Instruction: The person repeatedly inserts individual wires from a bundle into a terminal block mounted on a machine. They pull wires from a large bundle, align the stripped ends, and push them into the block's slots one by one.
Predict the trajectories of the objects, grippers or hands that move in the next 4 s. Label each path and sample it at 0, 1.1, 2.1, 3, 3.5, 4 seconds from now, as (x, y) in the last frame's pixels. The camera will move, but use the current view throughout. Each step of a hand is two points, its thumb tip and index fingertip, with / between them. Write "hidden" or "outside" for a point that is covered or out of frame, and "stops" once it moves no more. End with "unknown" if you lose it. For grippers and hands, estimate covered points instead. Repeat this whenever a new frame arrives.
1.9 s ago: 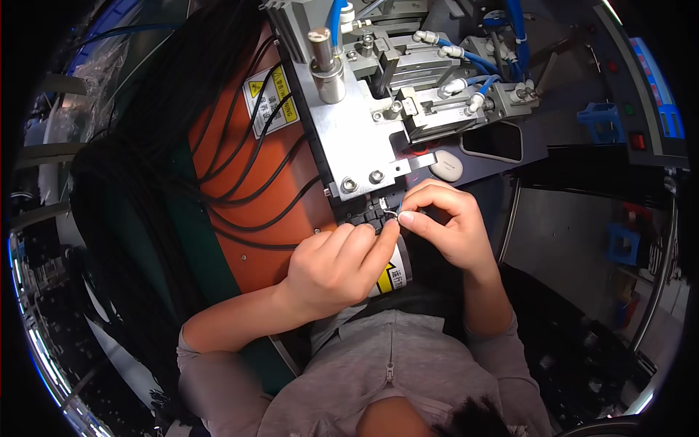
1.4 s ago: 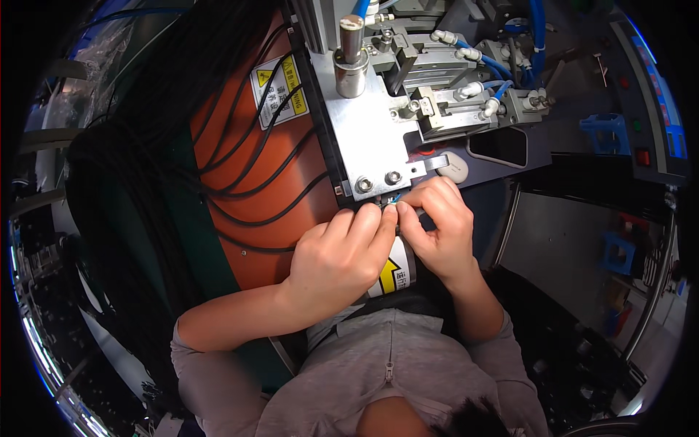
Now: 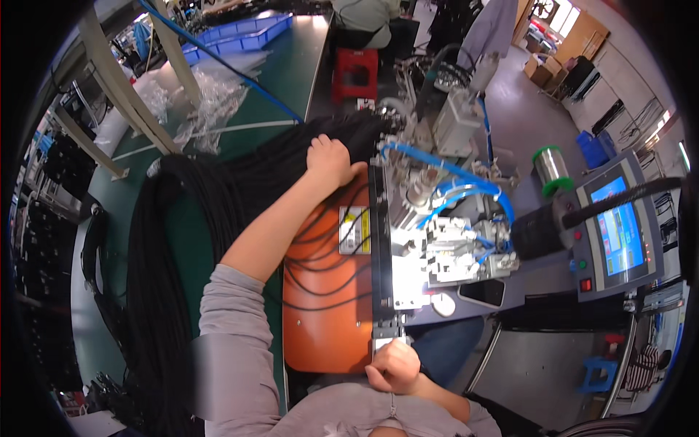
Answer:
black cable bundle with colored wire ends: (218, 224) (218, 224) (218, 224) (246, 246) (265, 252) (332, 265)
black cable bundle with metal connectors: (317, 147) (297, 125) (286, 85) (285, 146) stops
second black cable bundle with colored wire ends: hidden hidden (198, 202) (232, 260) (222, 270) (239, 270)
left hand: (362, 167)/(331, 149) (319, 111)/(309, 103) (297, 45)/(259, 51) (237, 219)/(237, 227) (226, 238)/(232, 244) (245, 277)/(224, 248)
right hand: (365, 364)/(373, 366) (383, 360)/(390, 361) (390, 351)/(392, 354) (231, 253)/(245, 235) (245, 245)/(243, 248) (324, 254)/(294, 261)

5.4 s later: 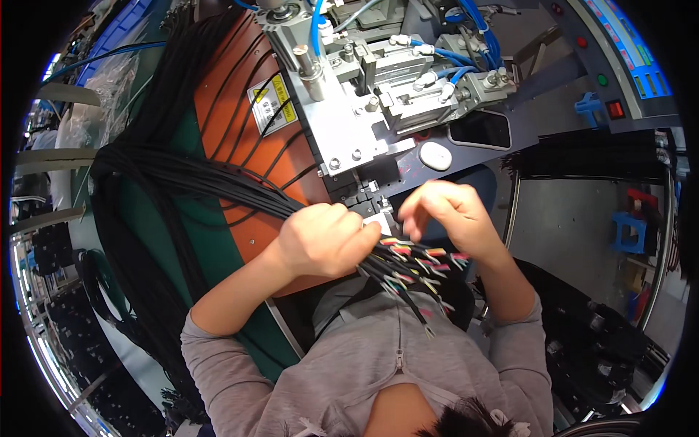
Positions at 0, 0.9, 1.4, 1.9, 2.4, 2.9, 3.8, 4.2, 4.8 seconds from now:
black cable bundle with colored wire ends: (286, 210) (277, 216) (279, 216) (286, 224) (287, 224) (286, 223) (282, 224) (283, 224) (277, 206)
left hand: (358, 238)/(370, 225) (353, 230)/(356, 209) (360, 225)/(361, 207) (355, 221)/(368, 203) (356, 215)/(376, 194) (354, 211)/(370, 191) (347, 214)/(362, 197) (342, 210)/(343, 203) (356, 224)/(367, 198)
right hand: (424, 195)/(402, 214) (369, 223)/(388, 197) (373, 206)/(386, 197) (388, 213)/(397, 207) (386, 184)/(392, 184) (386, 187)/(390, 190) (382, 186)/(383, 189) (387, 200)/(385, 186) (404, 208)/(405, 193)

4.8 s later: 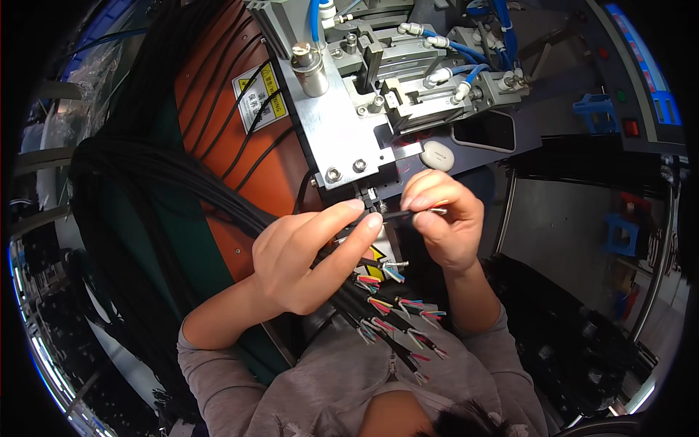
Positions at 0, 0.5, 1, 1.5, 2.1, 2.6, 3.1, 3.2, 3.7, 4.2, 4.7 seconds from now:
black cable bundle with colored wire ends: (264, 227) (267, 228) (271, 230) (272, 229) (279, 234) (279, 239) (275, 226) stops
left hand: (355, 239)/(368, 214) (360, 239)/(357, 216) (356, 225)/(356, 215) (355, 225)/(357, 214) (358, 228)/(377, 205) (352, 225)/(365, 199) (353, 216)/(365, 193) (350, 216)/(362, 193) (347, 222)/(355, 206) (365, 227)/(360, 210) (353, 224)/(354, 208)
right hand: (408, 221)/(410, 205) (377, 209)/(387, 199) (373, 206)/(384, 197) (373, 206)/(385, 202) (388, 194)/(394, 193) (386, 191)/(392, 195) (385, 183)/(386, 188) (383, 182)/(387, 185) (377, 233)/(371, 220) (374, 206)/(385, 186) (374, 199)/(388, 192)

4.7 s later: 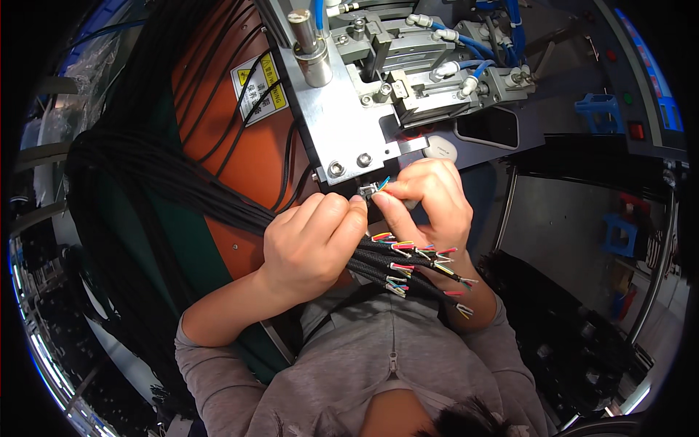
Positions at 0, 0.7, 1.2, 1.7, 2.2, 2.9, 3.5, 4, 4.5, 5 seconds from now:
left hand: (353, 220)/(355, 203) (354, 227)/(375, 194) (353, 218)/(372, 190) (351, 213)/(361, 193) (348, 224)/(354, 201) (362, 221)/(354, 204) (362, 224)/(360, 204) (354, 224)/(369, 207) (357, 218)/(383, 198) (351, 217)/(378, 192)
right hand: (376, 194)/(390, 188) (386, 183)/(391, 184) (387, 184)/(389, 183) (386, 181)/(389, 177) (377, 234)/(373, 215) (366, 211)/(375, 197) (369, 211)/(386, 193) (394, 219)/(401, 217) (395, 196)/(397, 191) (391, 188)/(395, 188)

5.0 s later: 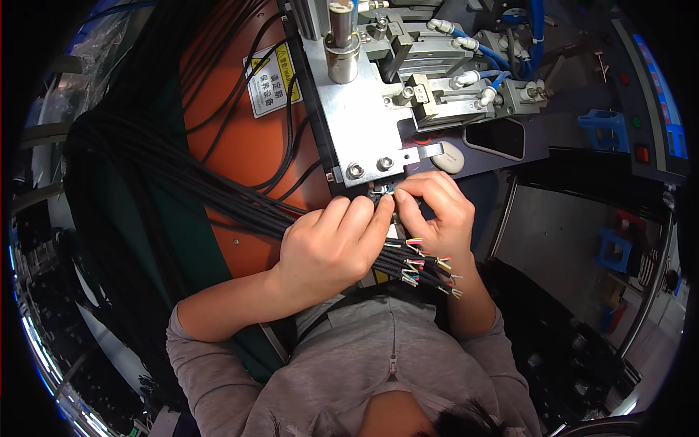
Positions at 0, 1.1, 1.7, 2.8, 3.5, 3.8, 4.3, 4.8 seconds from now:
left hand: (358, 218)/(388, 195) (361, 216)/(384, 195) (361, 213)/(376, 192) (376, 232)/(376, 207) (364, 223)/(371, 204) (363, 219)/(380, 199) (359, 221)/(380, 194) (360, 219)/(373, 197)
right hand: (399, 191)/(404, 191) (397, 192)/(400, 191) (389, 184)/(393, 184) (387, 222)/(397, 209) (387, 202)/(400, 200) (400, 209)/(409, 204) (395, 185)/(401, 186) (394, 185)/(396, 186)

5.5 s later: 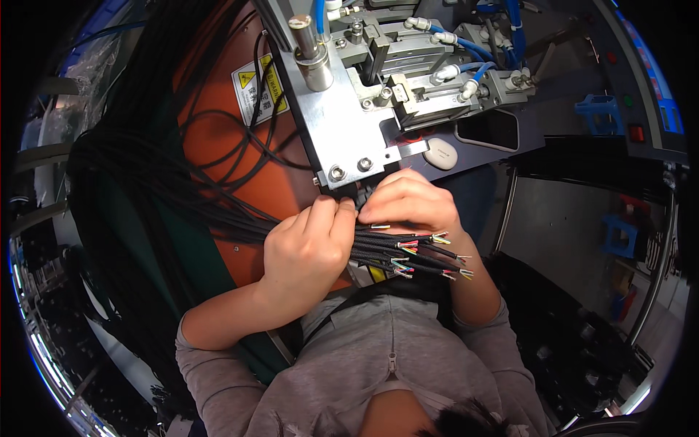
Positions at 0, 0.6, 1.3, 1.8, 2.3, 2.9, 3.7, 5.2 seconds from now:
black cable bundle with colored wire ends: (271, 231) (270, 221) (275, 222) (282, 228) (289, 236) (285, 237) (284, 237) (269, 227)
left hand: (341, 219)/(344, 205) (367, 223)/(362, 204) (355, 219)/(364, 201) (355, 225)/(373, 197) (356, 229)/(378, 200) (352, 222)/(377, 198) (351, 217)/(375, 194) (369, 231)/(362, 213)
right hand: (373, 231)/(368, 215) (374, 218)/(391, 191) (383, 208)/(395, 199) (390, 186)/(394, 186) (390, 190)/(394, 189) (390, 192)/(393, 190) (387, 188)/(393, 189) (375, 228)/(387, 208)

